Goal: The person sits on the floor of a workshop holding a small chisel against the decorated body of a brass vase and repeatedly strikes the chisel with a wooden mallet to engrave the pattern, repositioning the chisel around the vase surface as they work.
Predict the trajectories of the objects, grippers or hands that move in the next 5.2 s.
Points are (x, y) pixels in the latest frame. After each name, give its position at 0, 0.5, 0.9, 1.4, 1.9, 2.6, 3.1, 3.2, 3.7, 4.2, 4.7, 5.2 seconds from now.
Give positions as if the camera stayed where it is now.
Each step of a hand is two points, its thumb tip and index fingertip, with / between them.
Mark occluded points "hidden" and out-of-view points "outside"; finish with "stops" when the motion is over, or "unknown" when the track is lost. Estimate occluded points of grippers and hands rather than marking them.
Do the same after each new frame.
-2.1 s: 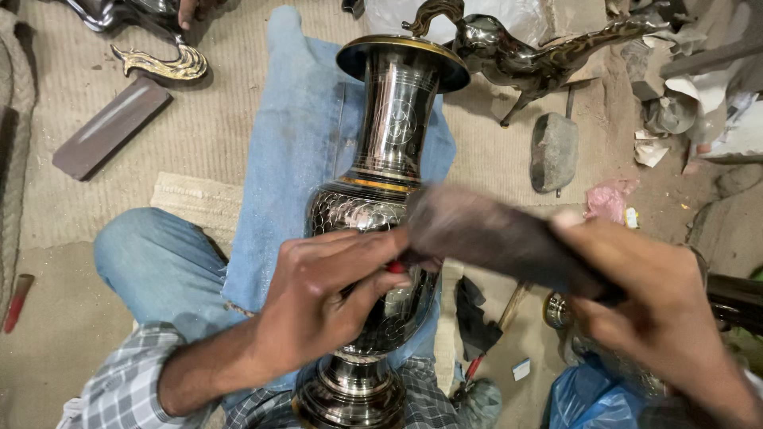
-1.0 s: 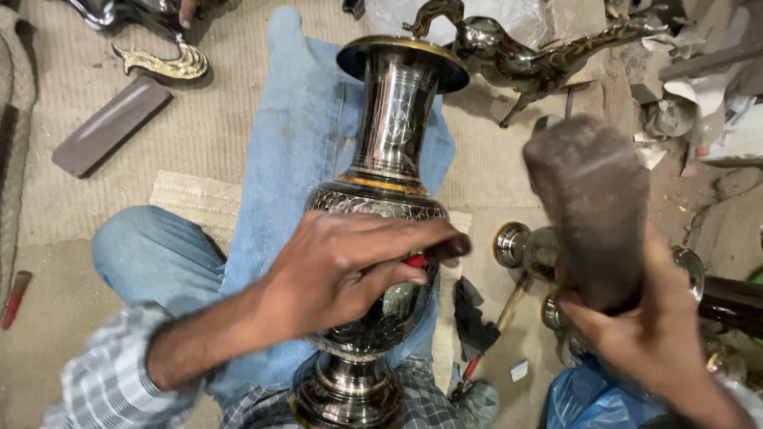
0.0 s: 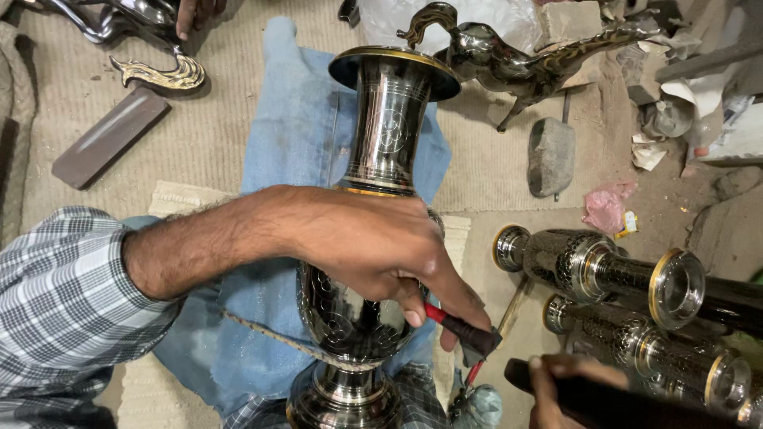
small chisel with red band: (453, 325) (451, 292) (396, 240) (365, 245) (396, 247) (432, 255) (449, 289) (449, 301) (441, 337) (455, 320) (451, 326) (454, 261)
dark wooden mallet: (620, 403) (623, 316) (529, 235) (491, 193) (517, 229) (576, 281) (602, 314) (545, 328) (580, 408) (582, 408) (519, 363) (541, 309)
left hand: (425, 332)/(508, 333) (408, 267)/(477, 273) (396, 257)/(407, 206) (377, 256)/(347, 210) (391, 266)/(405, 205) (409, 275)/(454, 230) (417, 282)/(479, 278) (421, 304)/(486, 290) (414, 328)/(478, 344) (422, 321)/(493, 326) (425, 331)/(499, 341) (436, 244)/(494, 254)
right hand: (545, 352)/(575, 358) (541, 332)/(576, 311) (541, 301)/(579, 220) (588, 267)/(548, 156) (602, 299)/(576, 206) (542, 314)/(623, 273) (588, 334)/(565, 311) (507, 344)/(569, 329) (502, 347)/(531, 347) (502, 365)/(534, 367) (504, 360)/(534, 363) (499, 339)/(570, 311)

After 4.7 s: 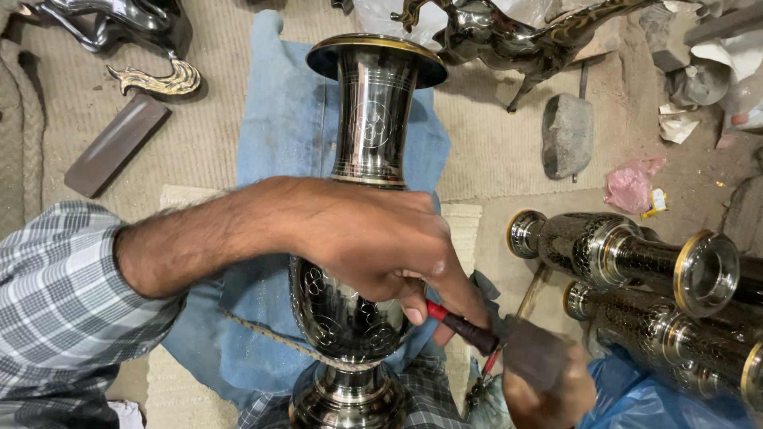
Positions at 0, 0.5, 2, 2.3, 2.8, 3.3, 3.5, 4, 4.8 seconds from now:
small chisel with red band: (453, 323) (452, 257) (427, 261) (364, 227) (359, 250) (367, 237) (366, 244) (437, 262) (447, 242)
dark wooden mallet: (535, 354) (556, 298) (584, 205) (523, 232) (474, 207) (507, 171) (685, 144) (526, 254) (594, 376)
left hand: (427, 329)/(504, 338) (434, 239)/(493, 249) (383, 263)/(431, 239) (370, 247)/(364, 191) (367, 255)/(344, 226) (372, 256)/(364, 213) (379, 256)/(363, 218) (410, 275)/(459, 242) (430, 265)/(472, 235)
right hand: (520, 351)/(551, 354) (514, 329)/(587, 300) (576, 302)/(595, 214) (574, 292)/(581, 206) (600, 278)/(531, 190) (615, 249)/(583, 138) (603, 251)/(614, 128) (563, 310)/(578, 235) (476, 341)/(506, 336)

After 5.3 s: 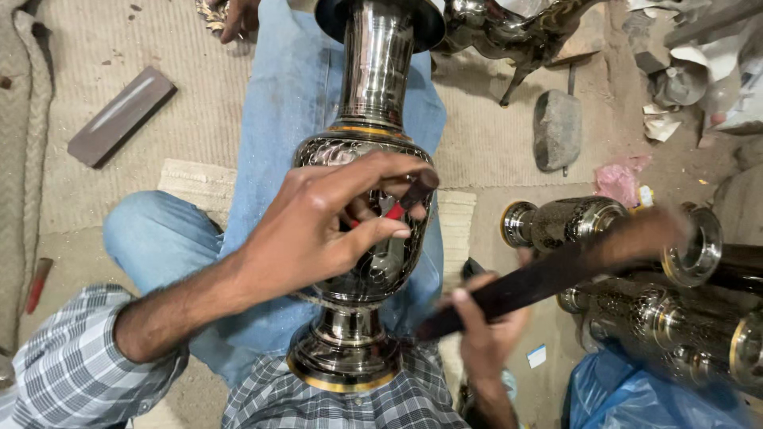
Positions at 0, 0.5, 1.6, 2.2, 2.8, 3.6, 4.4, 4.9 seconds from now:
small chisel with red band: (405, 201) (428, 227) (447, 286) (453, 263) (447, 294) (401, 226) (351, 226) (444, 248)
dark wooden mallet: (554, 274) (631, 290) (537, 319) (560, 332) (618, 373) (586, 204) (459, 189) (645, 286)
left hand: (410, 225)/(424, 171) (413, 254)/(450, 208) (421, 299)/(491, 287) (438, 289)/(507, 264) (422, 300)/(495, 300) (390, 239)/(407, 191) (368, 223)/(335, 195) (411, 249)/(476, 232)
right hand: (460, 297)/(495, 278) (532, 318)/(587, 300) (514, 330)/(552, 323) (495, 325)/(536, 312) (513, 329)/(530, 329) (560, 284)/(581, 216) (581, 250)/(514, 157) (559, 310)/(640, 286)

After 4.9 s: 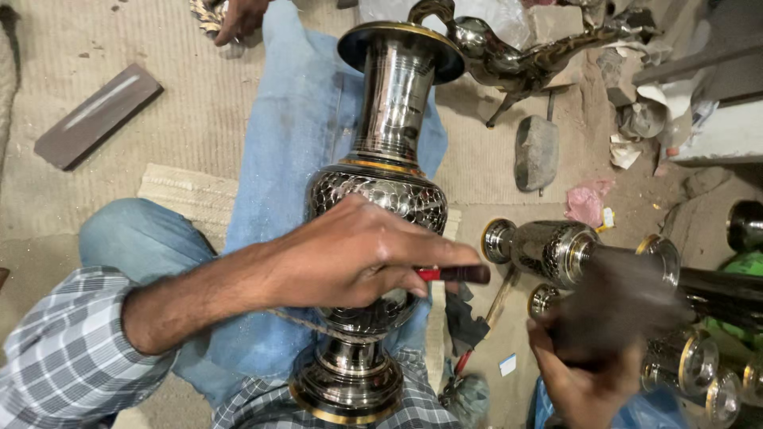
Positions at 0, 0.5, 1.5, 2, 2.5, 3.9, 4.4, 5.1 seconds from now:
small chisel with red band: (444, 274) (445, 316) (443, 336) (446, 290) (396, 250) (448, 296) (436, 333) (445, 335)
dark wooden mallet: (614, 307) (557, 360) (537, 385) (557, 314) (510, 197) (572, 357) (551, 412) (547, 412)
left hand: (410, 273)/(476, 261) (418, 312)/(477, 320) (409, 340)/(485, 360) (415, 271)/(477, 277) (390, 266)/(397, 215) (417, 314)/(488, 299) (407, 331)/(480, 348) (409, 335)/(487, 353)
right hand: (536, 326)/(610, 308) (512, 348)/(559, 338) (518, 351)/(547, 353) (529, 332)/(565, 301) (556, 260)/(551, 156) (502, 355)/(547, 349) (532, 375)/(547, 382) (506, 371)/(514, 371)

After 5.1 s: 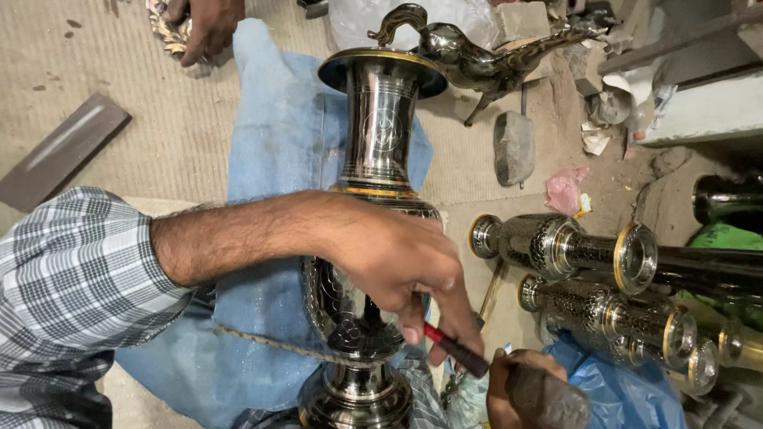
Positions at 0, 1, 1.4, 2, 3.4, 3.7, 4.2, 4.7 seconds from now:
small chisel with red band: (448, 346) (444, 337) (436, 293) (379, 254) (374, 252) (339, 229) (436, 261) (448, 293)
dark wooden mallet: (546, 398) (550, 384) (580, 297) (625, 83) (426, 161) (498, 153) (581, 265) (587, 305)
left hand: (413, 349)/(490, 359) (421, 336)/(490, 354) (379, 273)/(456, 273) (375, 274)/(375, 223) (379, 276)/(364, 234) (361, 244)/(349, 199) (422, 280)/(462, 248) (421, 299)/(486, 288)
right hand: (503, 362)/(511, 362) (522, 351)/(554, 354) (525, 317)/(543, 296) (558, 217)/(585, 115) (535, 198)/(440, 121) (556, 245)/(548, 141) (516, 310)/(538, 294) (544, 301)/(566, 290)

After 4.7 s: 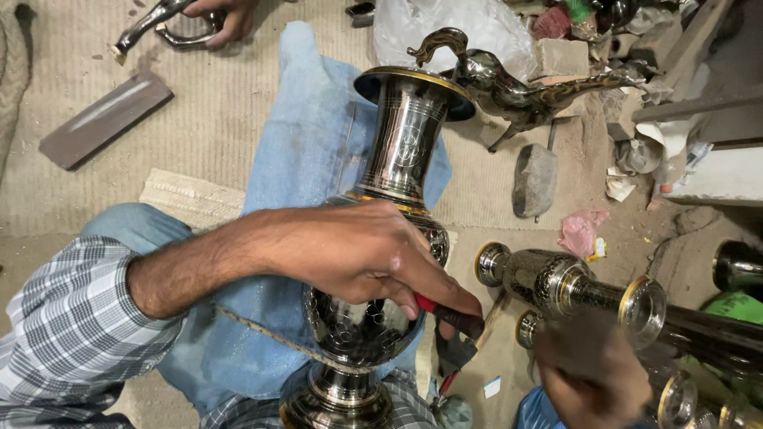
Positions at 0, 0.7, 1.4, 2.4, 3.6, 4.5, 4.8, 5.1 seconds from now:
small chisel with red band: (444, 313) (383, 249) (361, 252) (407, 252) (438, 275) (441, 289) (422, 261) (394, 248)
dark wooden mallet: (584, 352) (498, 219) (457, 207) (625, 156) (531, 290) (628, 286) (509, 250) (540, 176)
left hand: (416, 315)/(482, 315) (388, 262)/(390, 210) (380, 267)/(354, 233) (404, 273)/(417, 219) (433, 285)/(479, 266) (378, 269)/(459, 263) (398, 264)/(437, 228) (383, 264)/(394, 216)
right hand: (541, 339)/(565, 332) (577, 279)/(563, 187) (568, 256)/(483, 175) (588, 292)/(591, 205) (525, 339)/(571, 291) (536, 318)/(574, 289) (542, 305)/(562, 240) (544, 269)/(553, 183)

